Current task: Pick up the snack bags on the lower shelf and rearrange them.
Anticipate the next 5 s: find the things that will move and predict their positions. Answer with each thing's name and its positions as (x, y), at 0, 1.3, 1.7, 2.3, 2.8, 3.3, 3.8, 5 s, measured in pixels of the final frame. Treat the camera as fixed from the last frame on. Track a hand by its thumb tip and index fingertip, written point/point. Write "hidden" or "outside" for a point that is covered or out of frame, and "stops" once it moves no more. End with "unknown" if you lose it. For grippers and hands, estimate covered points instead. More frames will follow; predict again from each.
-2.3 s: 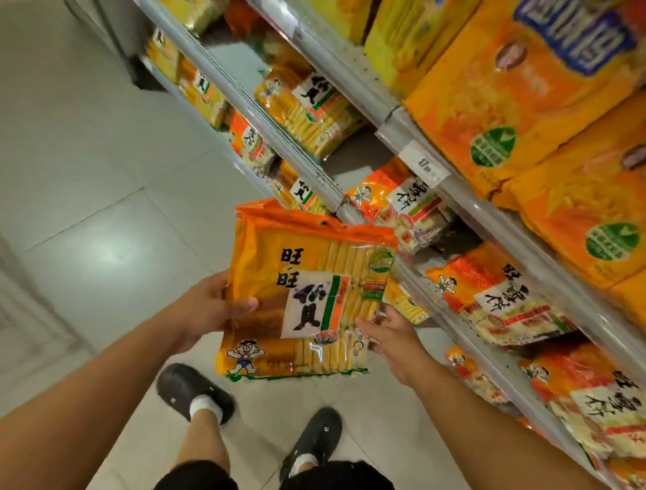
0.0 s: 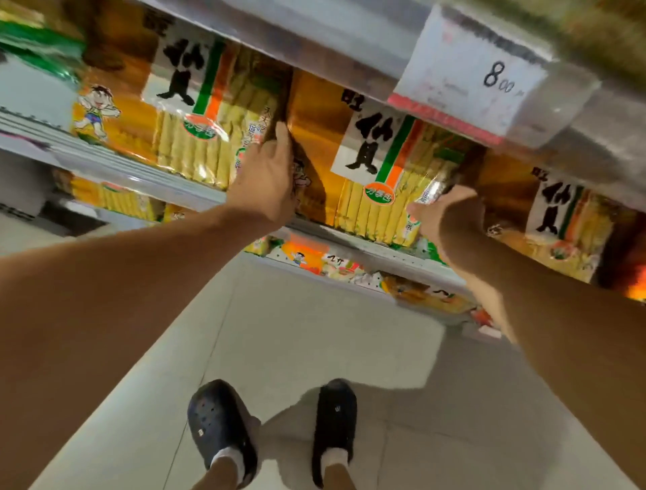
yellow-orange senbei rice cracker bag: (371, 167) (488, 218) stops
red-orange snow rice cracker bag: (325, 261) (340, 247) (337, 244) (337, 263) (373, 420) outside hidden outside
left hand: (293, 188)/(275, 121) (316, 252)/(302, 233) (312, 246)/(299, 228) (319, 262)/(303, 240) (340, 445)/(313, 410) unknown
right hand: (406, 203)/(425, 209) (359, 269)/(385, 260) (354, 257)/(368, 253) (356, 284)/(370, 273) outside/(431, 467) unknown

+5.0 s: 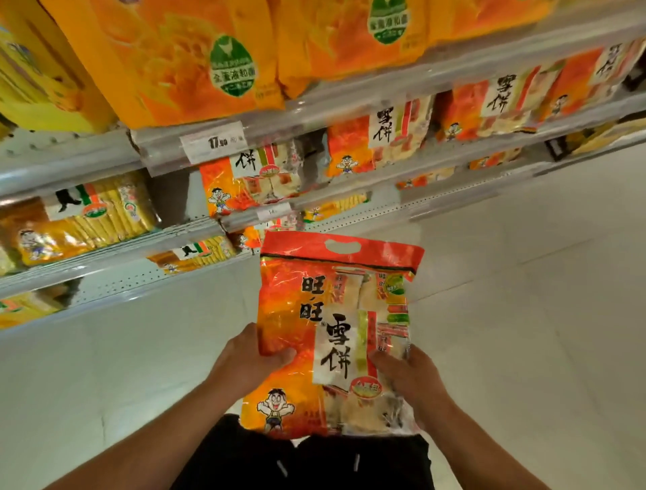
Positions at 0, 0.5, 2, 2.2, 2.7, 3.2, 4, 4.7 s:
red-orange snow rice cracker bag: (333, 335) (392, 290) (394, 216) (398, 219) (380, 198) (328, 178) (329, 181) (338, 210)
yellow-orange senbei rice cracker bag: (335, 207) (335, 207) (324, 188) (331, 189) (321, 240) (322, 273) (323, 264) (328, 275)
left hand: (297, 346)/(270, 338) (362, 309)/(337, 307) (326, 203)/(300, 200) (333, 206)/(315, 203) (323, 258)/(308, 254) (329, 292)/(310, 291) (327, 281)/(311, 280) (330, 298)/(313, 300)
right hand: (371, 354)/(374, 349) (417, 302)/(423, 304) (409, 232)/(412, 222) (415, 234)/(418, 224) (398, 208)/(402, 197) (348, 190)/(355, 182) (351, 195)/(357, 188) (359, 268)/(359, 261)

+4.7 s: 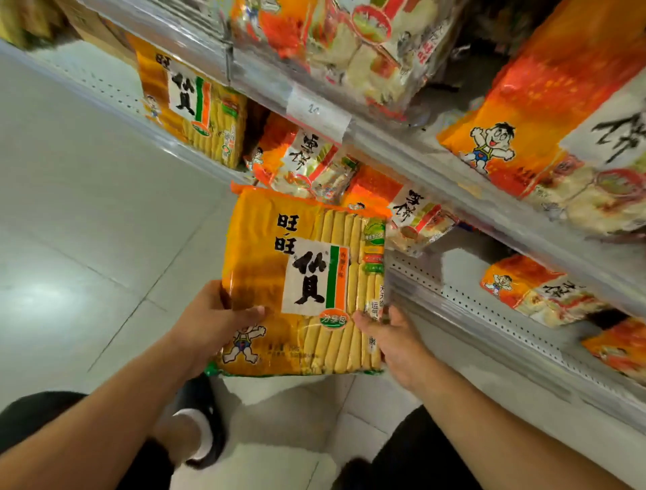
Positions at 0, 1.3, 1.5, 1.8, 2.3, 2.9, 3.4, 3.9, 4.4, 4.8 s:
yellow-orange senbei rice cracker bag: (303, 283) hidden hidden outside outside (52, 12) (47, 11) (50, 12) outside outside
right hand: (352, 316)/(360, 308) outside outside outside (40, 77)/(54, 71) (94, 62)/(111, 64) (86, 57)/(108, 62) (87, 59)/(109, 62) outside unknown

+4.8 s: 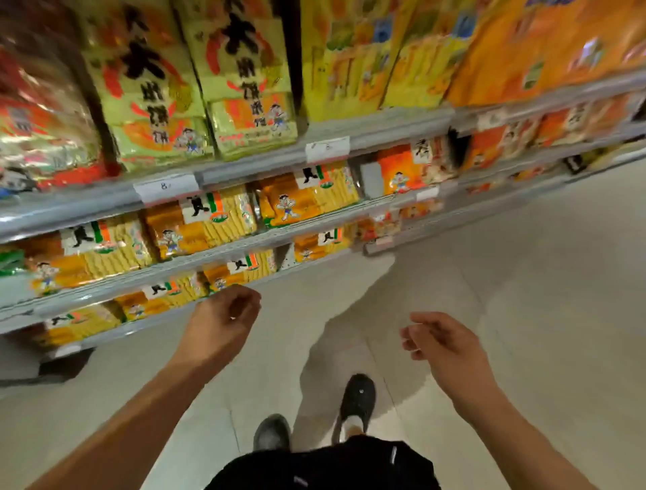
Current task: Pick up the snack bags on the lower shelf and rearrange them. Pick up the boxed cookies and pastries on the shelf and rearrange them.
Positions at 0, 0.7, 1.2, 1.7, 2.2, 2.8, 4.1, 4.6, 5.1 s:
left hand: (254, 305)/(261, 306) (533, 257)/(553, 276) (611, 94)/(638, 89) outside unknown
right hand: (415, 330)/(409, 321) outside outside outside unknown

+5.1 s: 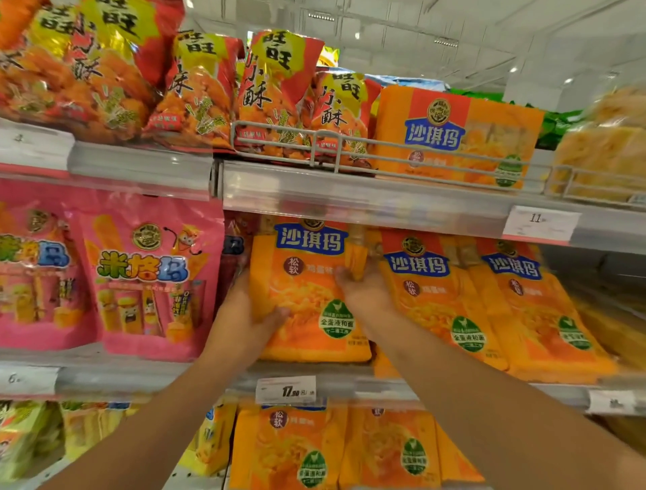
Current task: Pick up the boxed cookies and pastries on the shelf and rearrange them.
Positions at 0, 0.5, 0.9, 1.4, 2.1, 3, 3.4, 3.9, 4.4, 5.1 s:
tall orange sachima bag: (311, 288) (308, 290) (310, 289) (306, 303) (306, 303) (306, 303) (306, 303) (306, 303) (306, 303) hidden
wide orange sachima pack: (456, 139) (456, 139) (456, 139) (456, 139) (463, 138) (460, 134) (480, 134) (465, 135) (476, 139) (476, 139)
left hand: (288, 310)/(267, 268) (289, 317)/(261, 277) (321, 305)/(320, 263) (451, 188)/(430, 150) (456, 154)/(423, 170) (451, 156)/(416, 139) (449, 151)/(421, 96) (450, 155)/(417, 113) (425, 173)/(409, 139) outside
right hand: (336, 264)/(346, 257) (337, 285)/(358, 259) (351, 301)/(361, 273) (527, 198)/(537, 152) (435, 131)/(441, 98) (454, 121)/(447, 77) (484, 119)/(466, 86) (468, 133)/(470, 85) outside outside

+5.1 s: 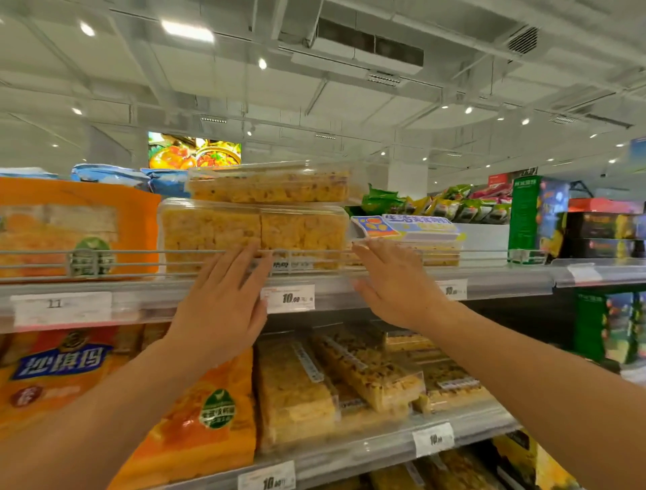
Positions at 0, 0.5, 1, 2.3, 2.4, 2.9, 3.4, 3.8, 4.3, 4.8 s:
purple and yellow sign card: (407, 226) (407, 226) (431, 227) (480, 230) (480, 230) (480, 230) hidden hidden hidden hidden
clear box of raisin sachima: (409, 253) (409, 253) (409, 253) (403, 238) (403, 239) (406, 239) (397, 244) stops
clear box of raisin sachima: (273, 183) (273, 183) (273, 183) (273, 183) (273, 183) (273, 183) (273, 183) (285, 185) (342, 189) (438, 197)
left hand: (262, 297)/(263, 261) (342, 282)/(341, 259) (374, 268)/(367, 244) (371, 271)/(358, 246) (371, 271)/(359, 246) (370, 270)/(361, 245) (373, 272)/(363, 248) (374, 273)/(365, 247) (357, 249)/(370, 237) (387, 201)/(371, 194)
right hand: (356, 277)/(356, 243) (370, 269)/(363, 250) (399, 223)/(399, 229) (391, 251)/(389, 211) (389, 252)/(389, 210) (387, 250)/(390, 207) (376, 146)/(361, 180) (346, 167)/(355, 202) (435, 186)/(424, 184) (512, 192)/(509, 177)

